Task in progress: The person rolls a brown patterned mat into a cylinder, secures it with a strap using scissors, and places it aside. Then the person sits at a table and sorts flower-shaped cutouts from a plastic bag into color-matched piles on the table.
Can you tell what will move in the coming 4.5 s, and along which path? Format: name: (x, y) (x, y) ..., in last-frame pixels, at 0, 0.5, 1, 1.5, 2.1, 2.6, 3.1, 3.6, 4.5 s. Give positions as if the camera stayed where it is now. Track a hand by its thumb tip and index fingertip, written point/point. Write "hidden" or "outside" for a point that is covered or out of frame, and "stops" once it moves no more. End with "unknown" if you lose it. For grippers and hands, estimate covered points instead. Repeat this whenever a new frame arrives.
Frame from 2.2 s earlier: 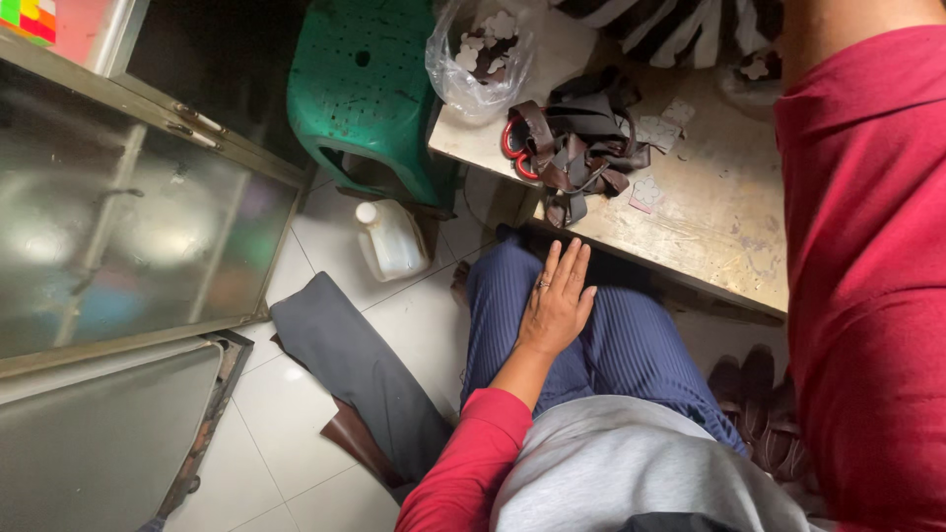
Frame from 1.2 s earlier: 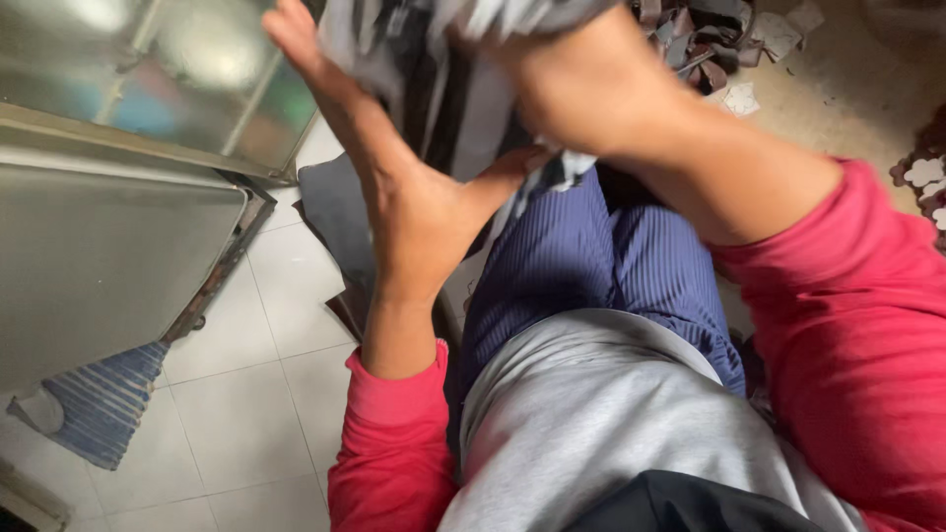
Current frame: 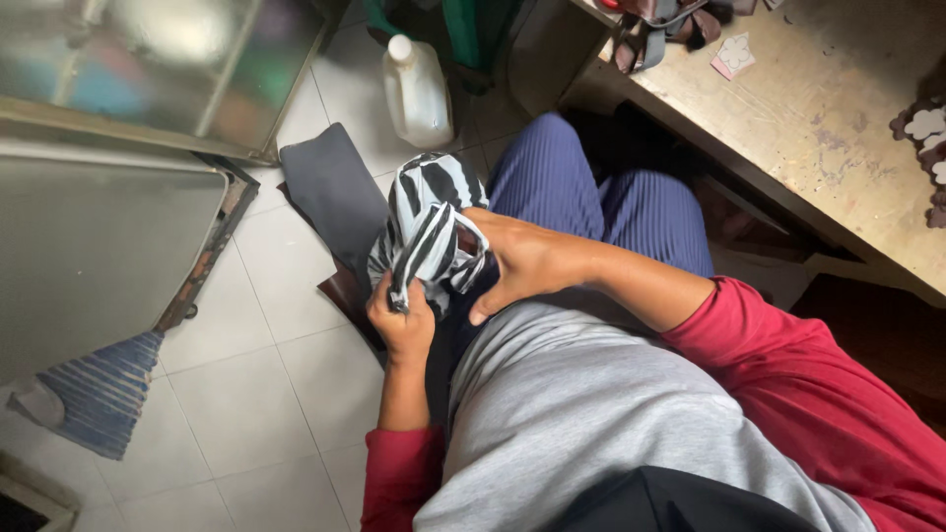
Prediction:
black and white striped plastic bag: (433, 229) (591, 235) (564, 231) (334, 250) (388, 285) (540, 192) (841, 388) (745, 414) hidden
left hand: (414, 270)/(409, 261) (495, 301)/(485, 246) (494, 292)/(457, 268) (324, 269)/(323, 276) (350, 301)/(354, 300) (468, 264)/(459, 239) (788, 523)/(809, 528) (769, 219)/(835, 157) (747, 243)/(805, 189)
right hand: (473, 305)/(439, 234) (576, 304)/(568, 251) (597, 304)/(614, 243) (579, 262)/(576, 231) (570, 273)/(570, 240) (518, 308)/(559, 210) (778, 421)/(789, 414) (743, 404)/(742, 408) (849, 251)/(860, 256)

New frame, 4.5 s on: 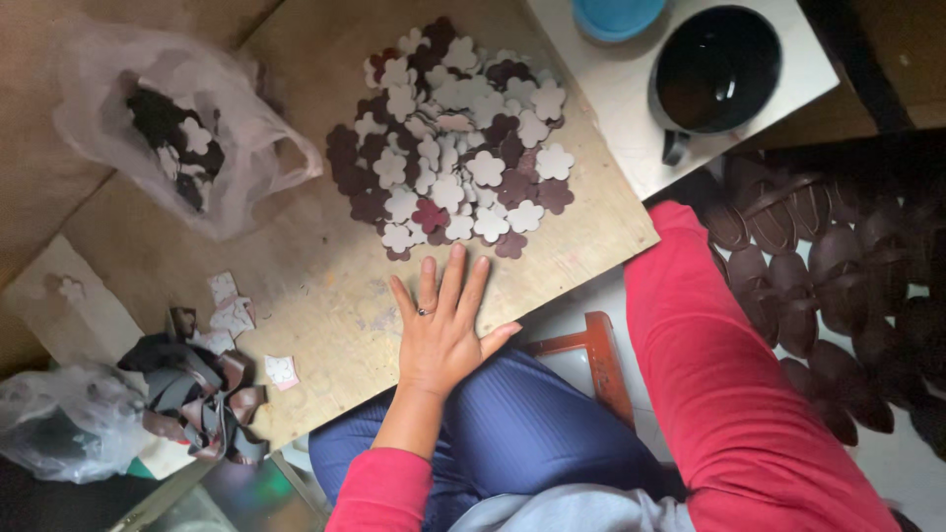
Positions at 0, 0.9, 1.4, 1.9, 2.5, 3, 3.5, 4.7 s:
left hand: (517, 325)/(481, 257) (541, 298)/(503, 224) (566, 277)/(519, 197) (577, 293)/(537, 210) (578, 309)/(552, 233) (578, 295)/(545, 217) (559, 254)/(507, 180) (488, 239)/(469, 212)
right hand: (624, 129)/(642, 108) (640, 146)/(676, 111) (581, 362)/(592, 351) (582, 353)/(596, 349) (605, 356)/(622, 362) (578, 349)/(596, 358) (568, 337)/(590, 344) (497, 156)/(495, 156)

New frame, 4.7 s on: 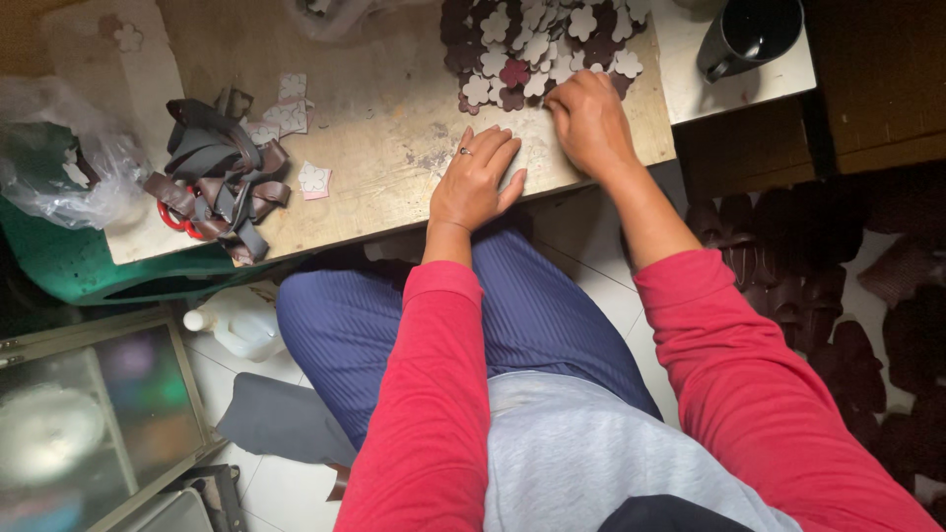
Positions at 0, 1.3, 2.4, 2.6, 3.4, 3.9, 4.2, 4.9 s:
bundle of brown and grey leather strips: (222, 174) (222, 174) (197, 117) (244, 130) (391, 170) (507, 202) (518, 289) (473, 301)
left hand: (522, 171)/(517, 140) (536, 148)/(531, 137) (233, 114)/(184, 90) unknown
right hand: (555, 105)/(553, 105) (559, 109)/(576, 134) (577, 108)/(594, 135) (577, 108)/(594, 138) (400, 181)/(388, 107) (503, 210)/(477, 191) (501, 313)/(497, 294) (484, 317)/(467, 287)

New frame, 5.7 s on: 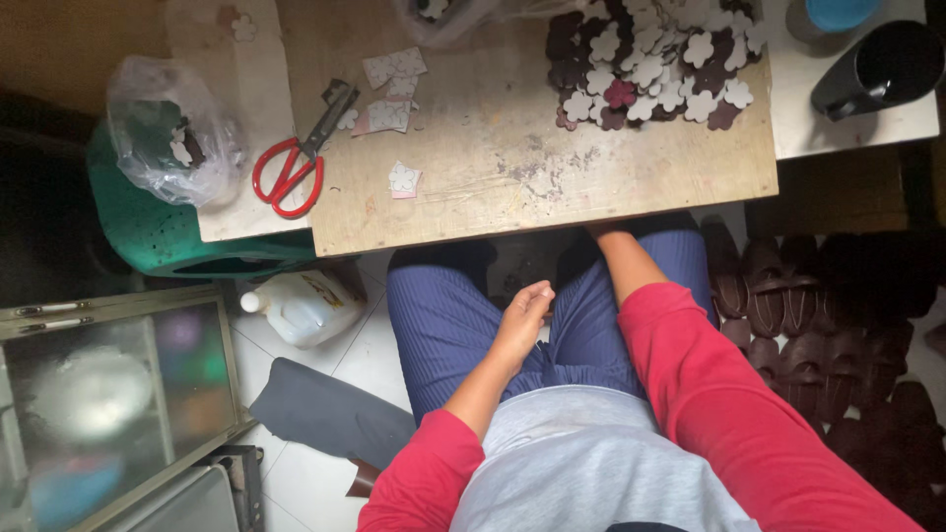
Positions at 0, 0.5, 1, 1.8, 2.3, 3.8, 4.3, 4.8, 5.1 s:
small clear plastic bag: (174, 136) (174, 136) (174, 136) (190, 131) (273, 92) (445, 171) (447, 156) (430, 121) (339, 132)
small batch of flower cutouts: (183, 145) (183, 145) (183, 145) (193, 127) (282, 98) (441, 155) (446, 145) (429, 135) (425, 155)
left hand: (550, 290)/(553, 283) outside unknown
right hand: (554, 160)/(553, 161) (541, 157)/(540, 158) (576, 144)/(581, 142) (563, 316)/(555, 289) (466, 77)/(464, 62) (485, 233)/(435, 190) (473, 138)/(472, 122) (452, 153)/(443, 125) (497, 129)/(498, 101)

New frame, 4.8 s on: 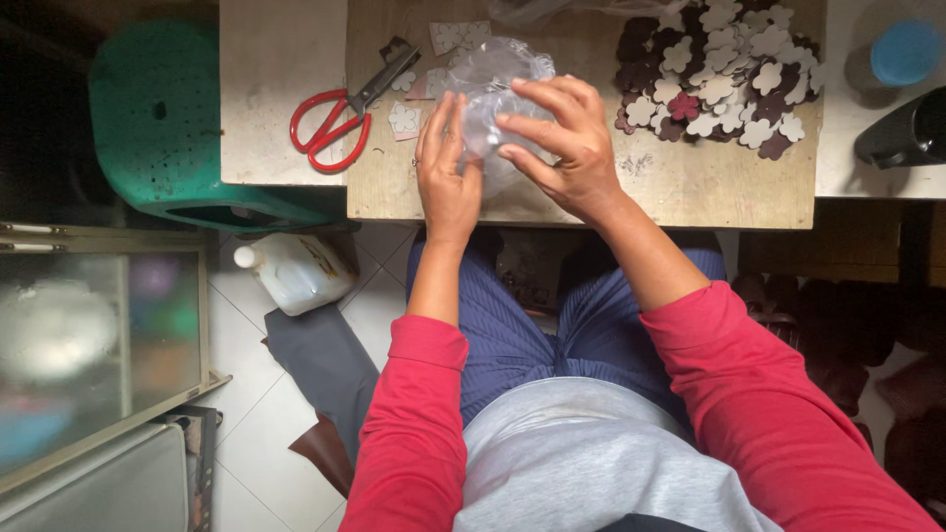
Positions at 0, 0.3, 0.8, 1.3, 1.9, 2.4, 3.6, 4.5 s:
small clear plastic bag: (500, 106) (387, 101) (414, 118) (358, 93) (336, 107) hidden (360, 109) (360, 109)
white flower cutout: hidden (512, 160) (513, 146) (553, 129) (543, 153) (555, 160) (560, 151) hidden
left hand: (477, 151)/(451, 96) (381, 134)/(377, 110) (407, 139)/(396, 111) (335, 98)/(333, 83) (321, 144)/(276, 154) (375, 143)/(318, 140) (407, 138)/(367, 122) (457, 135)/(438, 129)
right hand: (515, 144)/(515, 114) (554, 128)/(560, 101) (521, 162)/(531, 135) (565, 133)/(570, 122) (537, 162)/(542, 140) (556, 175)/(558, 151) (565, 153)/(565, 128) (602, 150)/(598, 125)

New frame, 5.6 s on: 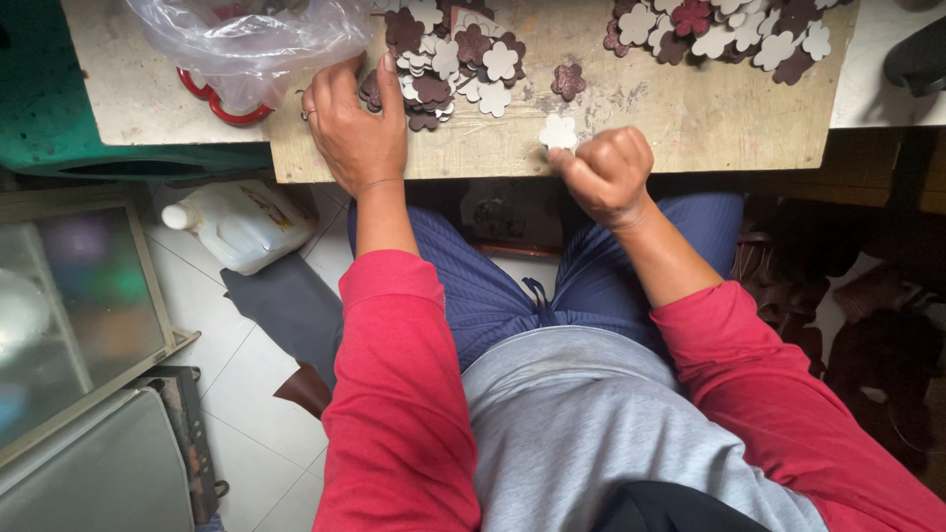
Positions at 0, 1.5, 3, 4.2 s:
white flower cutout: (557, 133) hidden hidden (518, 105)
left hand: (384, 62)/(358, 63) (495, 104)/(456, 73) (489, 96)/(473, 103) (502, 116)/(496, 90)
right hand: (546, 151)/(557, 155) (504, 81)/(484, 71) (537, 46)/(544, 38) (514, 120)/(529, 90)

